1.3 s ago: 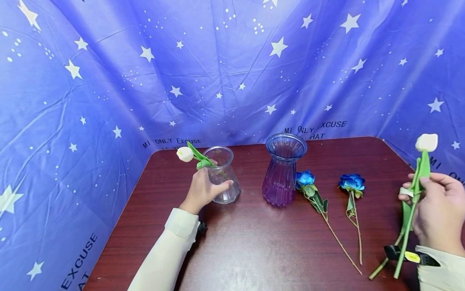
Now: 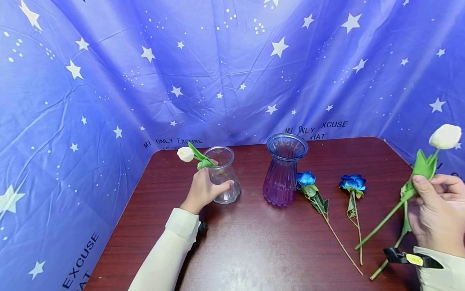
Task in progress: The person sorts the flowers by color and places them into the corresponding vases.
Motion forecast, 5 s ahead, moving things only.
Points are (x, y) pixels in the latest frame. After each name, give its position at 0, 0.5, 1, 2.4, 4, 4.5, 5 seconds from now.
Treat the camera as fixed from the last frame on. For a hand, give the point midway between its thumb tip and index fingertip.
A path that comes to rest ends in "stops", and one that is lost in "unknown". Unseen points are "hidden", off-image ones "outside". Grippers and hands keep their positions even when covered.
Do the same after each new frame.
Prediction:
white tulip with green leaves: (409, 191) (408, 191) (398, 184) (399, 162) (380, 143) (369, 139) hidden
right hand: (430, 179) (433, 179) (428, 178) (423, 166) (413, 134) (402, 130) unknown

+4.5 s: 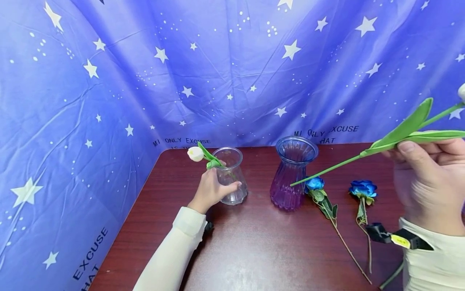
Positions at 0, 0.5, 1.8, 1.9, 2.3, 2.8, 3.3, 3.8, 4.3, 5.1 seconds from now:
white tulip with green leaves: (383, 145) hidden (321, 134) (319, 134) (314, 131) (296, 130) (281, 135) (268, 141) (254, 148) (230, 155)

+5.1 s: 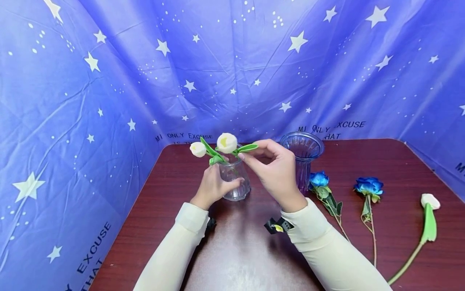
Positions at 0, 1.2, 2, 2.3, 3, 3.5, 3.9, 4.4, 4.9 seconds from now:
white tulip with green leaves: (234, 151) (221, 159) stops
right hand: (250, 152) (238, 163) (239, 162) (239, 162) (233, 163) (236, 164) (242, 165) (253, 177) (268, 192)

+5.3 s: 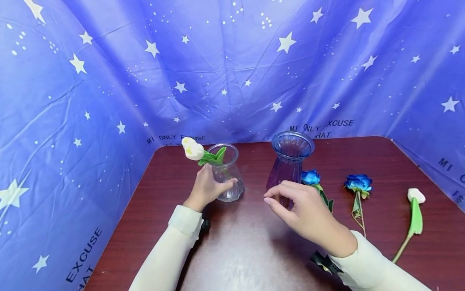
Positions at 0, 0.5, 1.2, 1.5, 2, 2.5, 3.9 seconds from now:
right hand: (272, 200) (285, 201) (305, 199) (317, 193) (338, 182) (368, 177) (417, 197)

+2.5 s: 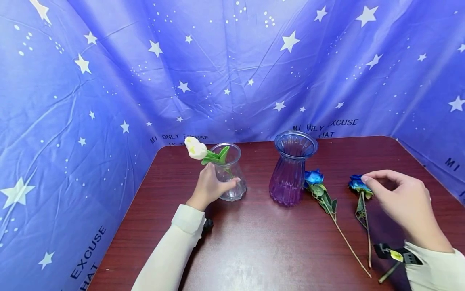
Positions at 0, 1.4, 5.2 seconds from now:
white tulip with green leaves: (394, 268) (394, 268) (420, 222)
right hand: (372, 177) (422, 198) (433, 206)

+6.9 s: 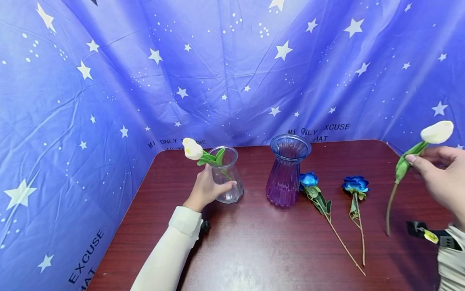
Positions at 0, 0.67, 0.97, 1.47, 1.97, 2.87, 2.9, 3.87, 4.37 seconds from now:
white tulip with green leaves: (400, 175) (380, 160) (372, 157) (359, 150) (341, 145) (304, 129) (303, 129) (281, 116) (269, 113)
right hand: (421, 156) (406, 140) (398, 136) (386, 132) (364, 126) (324, 114) (323, 114) (303, 102) (291, 99)

